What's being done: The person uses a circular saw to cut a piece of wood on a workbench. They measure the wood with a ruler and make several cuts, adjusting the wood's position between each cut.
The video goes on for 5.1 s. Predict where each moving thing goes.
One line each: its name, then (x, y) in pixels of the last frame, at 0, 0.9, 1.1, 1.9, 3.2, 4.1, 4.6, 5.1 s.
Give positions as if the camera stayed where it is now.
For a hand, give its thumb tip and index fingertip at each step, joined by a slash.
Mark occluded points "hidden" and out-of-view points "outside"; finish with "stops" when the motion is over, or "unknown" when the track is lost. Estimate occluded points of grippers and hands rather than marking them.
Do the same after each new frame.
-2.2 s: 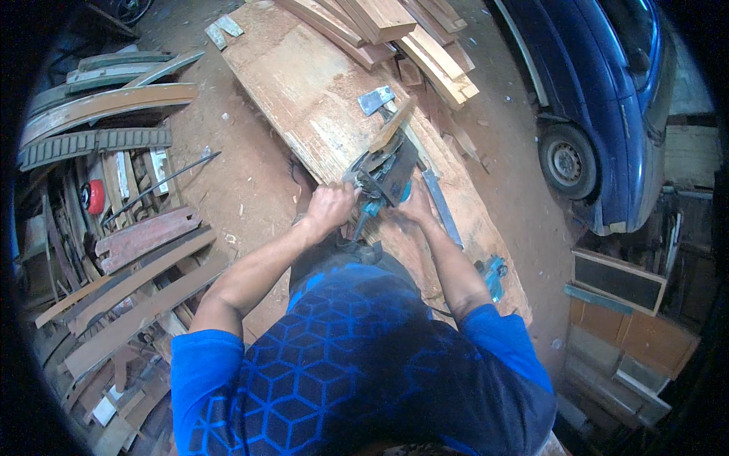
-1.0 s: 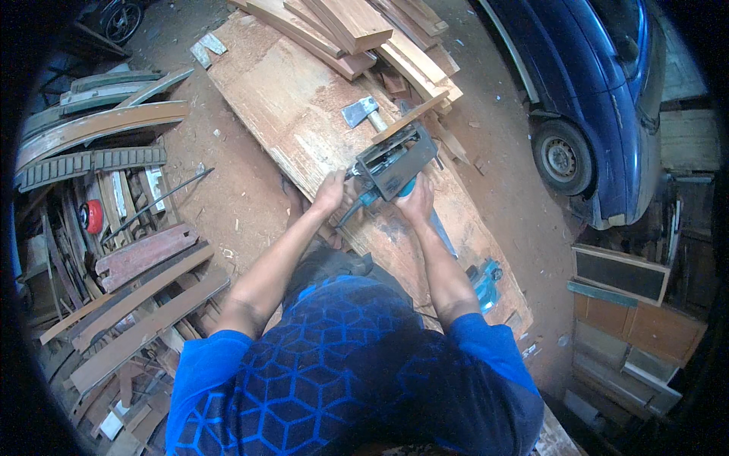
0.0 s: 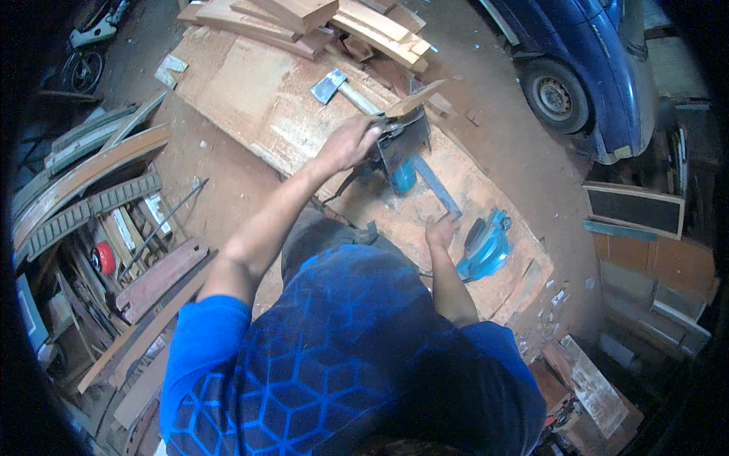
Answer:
metal try square with red-tipped handle: (437, 189) (484, 233) (483, 198) (468, 99) (439, 124) (415, 135) (444, 113) (443, 112)
left hand: (374, 130)/(370, 116) (378, 128)/(379, 118) (375, 129)/(377, 118) (373, 128)/(374, 117) (372, 126)/(365, 127) (378, 119)/(362, 122) (383, 123)/(369, 129) (379, 129)/(377, 132)
right hand: (432, 217)/(454, 212) (447, 230)/(452, 227) (441, 180)/(448, 183) (424, 111)/(431, 104) (418, 133)/(428, 123) (420, 129)/(421, 119) (423, 126)/(435, 115) (423, 128)/(435, 116)

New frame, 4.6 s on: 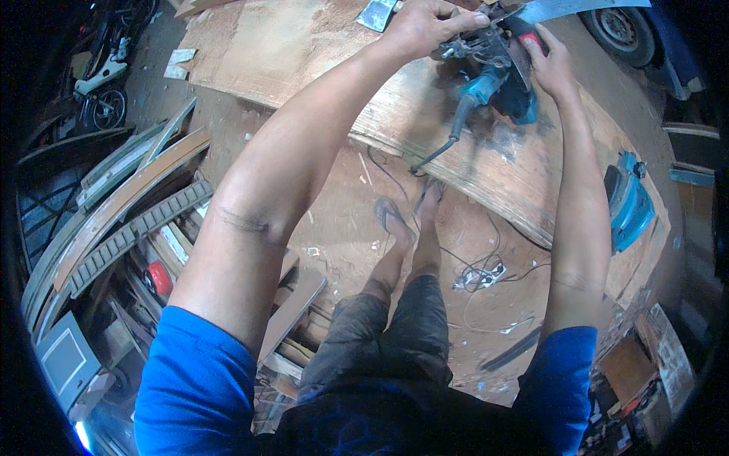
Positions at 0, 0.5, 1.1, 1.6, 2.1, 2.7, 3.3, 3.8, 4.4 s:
teal circular saw: (492, 63) (495, 65) (497, 66) (496, 62) (503, 55) (501, 47) (473, 35) (443, 21) (479, 7)
metal try square with red-tipped handle: (552, 9) (551, 9) (555, 12) (559, 12) (585, 110) (576, 136) stops
left hand: (481, 20)/(458, 36) (481, 21)/(475, 36) (486, 34)/(472, 35) (456, 38)/(439, 60) (450, 66)/(434, 72) (441, 65)/(432, 61) (473, 87)/(467, 85) (493, 79)/(470, 109) (510, 98)/(486, 107)
right hand: (526, 36)/(534, 24) (527, 38)/(535, 24) (525, 38)/(536, 25) (529, 44)/(532, 30) (554, 155)/(556, 144) (524, 90)/(518, 74) outside outside outside

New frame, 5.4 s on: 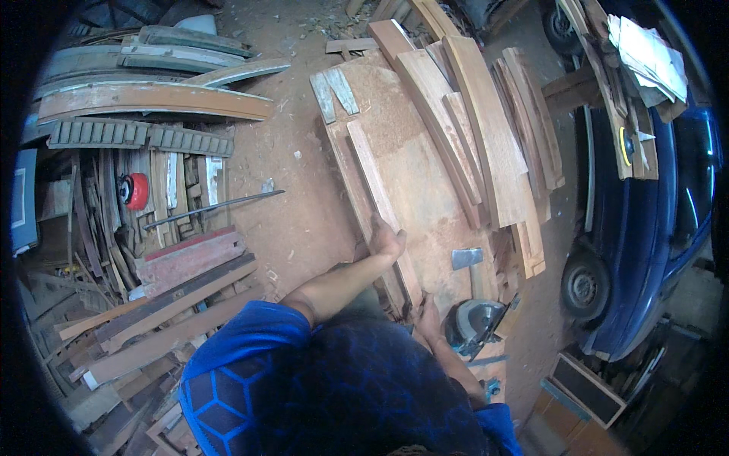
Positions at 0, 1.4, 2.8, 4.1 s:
teal circular saw: (474, 326) (474, 326) (420, 339) (411, 321)
thick wooden plank: (382, 211) (363, 201) (377, 186) (377, 186)
left hand: (401, 229)/(371, 212) (384, 203)/(363, 189) (414, 317)/(403, 307) (398, 304)/(386, 298)
right hand: (415, 306)/(423, 290) (414, 289)/(419, 281) (416, 387)/(426, 373) (403, 360)/(411, 351)

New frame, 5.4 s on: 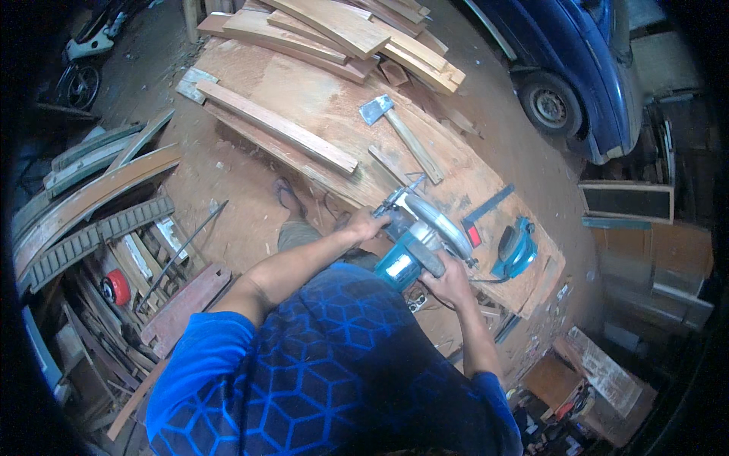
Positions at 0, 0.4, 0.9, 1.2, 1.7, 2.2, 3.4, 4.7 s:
teal circular saw: (417, 237) (379, 204) (376, 196) (368, 193) (360, 191) (369, 174) (263, 109) (262, 105)
metal try square with red-tipped handle: (485, 207) (485, 207) (485, 207) (485, 207) (485, 207) (485, 207) (489, 206) (366, 131)
left hand: (390, 219)/(381, 224) (345, 193)/(336, 196) (339, 187)/(332, 185) (333, 183)/(325, 184) (328, 180)/(320, 179) (326, 159)/(320, 160) (252, 88)/(254, 78) (257, 85)/(253, 73)
right hand: (421, 274)/(429, 255) (378, 231)/(388, 220) (370, 225)/(379, 212) (364, 220)/(373, 207) (354, 215)/(365, 203) (344, 190)/(360, 177) (473, 216)/(487, 225) (378, 121)/(384, 109)

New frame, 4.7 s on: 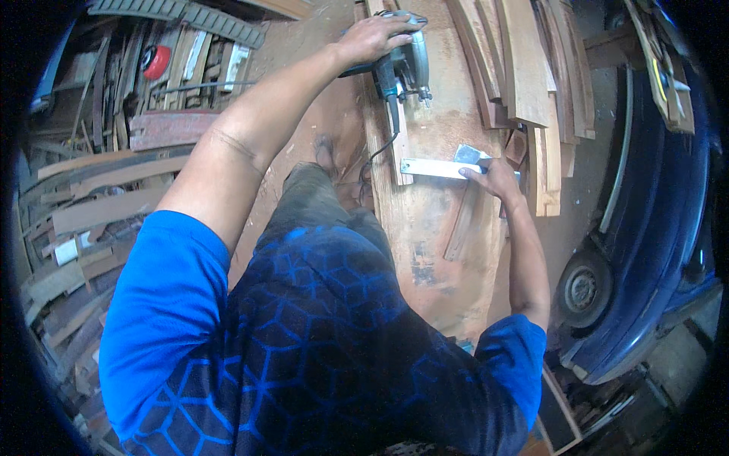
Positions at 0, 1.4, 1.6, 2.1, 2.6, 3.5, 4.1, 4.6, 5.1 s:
teal circular saw: (396, 57) (396, 57) (398, 57) (393, 52) (389, 59) (399, 251) (392, 227) (388, 214) (387, 202)
metal try square with red-tipped handle: (447, 170) (448, 162) (482, 199) (464, 274) stops
left hand: (410, 40)/(418, 26) (409, 40)/(414, 27) (411, 42)/(415, 29) (401, 24)/(404, 24) (379, 46)/(374, 47) (394, 215)/(398, 198) (383, 191)/(381, 179) (382, 183)/(380, 176) (380, 169)/(382, 160)
right hand: (464, 173)/(478, 168) (469, 168)/(482, 161) (493, 221)/(501, 222) (431, 129)/(444, 118) (375, 62)/(389, 58) (372, 275)/(388, 274) (369, 249)/(383, 248) (366, 238)/(382, 237) (368, 223)/(381, 222)

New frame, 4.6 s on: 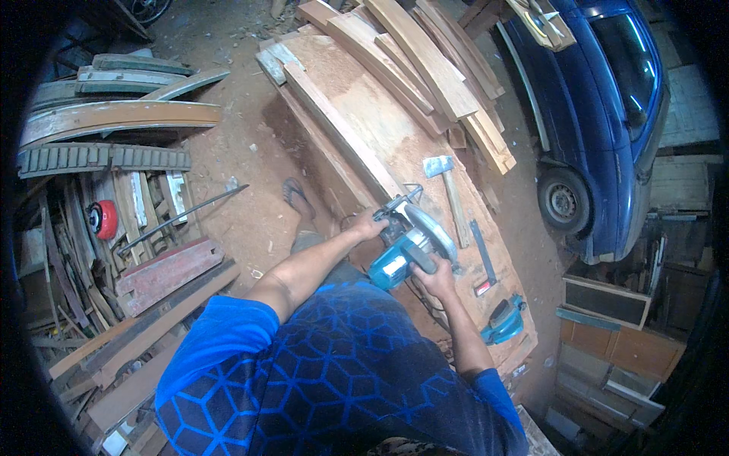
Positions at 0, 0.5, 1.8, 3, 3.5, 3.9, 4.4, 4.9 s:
teal circular saw: (412, 242) (405, 234) (388, 215) (374, 196) (373, 196) (370, 190) (361, 185) (357, 179)
left hand: (390, 223)/(382, 220) (382, 214)/(375, 207) (369, 202)/(360, 195) (353, 180)/(346, 175) (347, 177)/(342, 176) (344, 172)/(341, 172) (335, 162)/(330, 165) (331, 155)/(327, 157)
right hand: (414, 266)/(421, 259) (407, 255)/(413, 249) (392, 241)/(397, 234) (374, 227)/(382, 216) (369, 215)/(377, 206) (366, 211)/(374, 204) (356, 201)/(364, 197) (352, 195)/(360, 193)

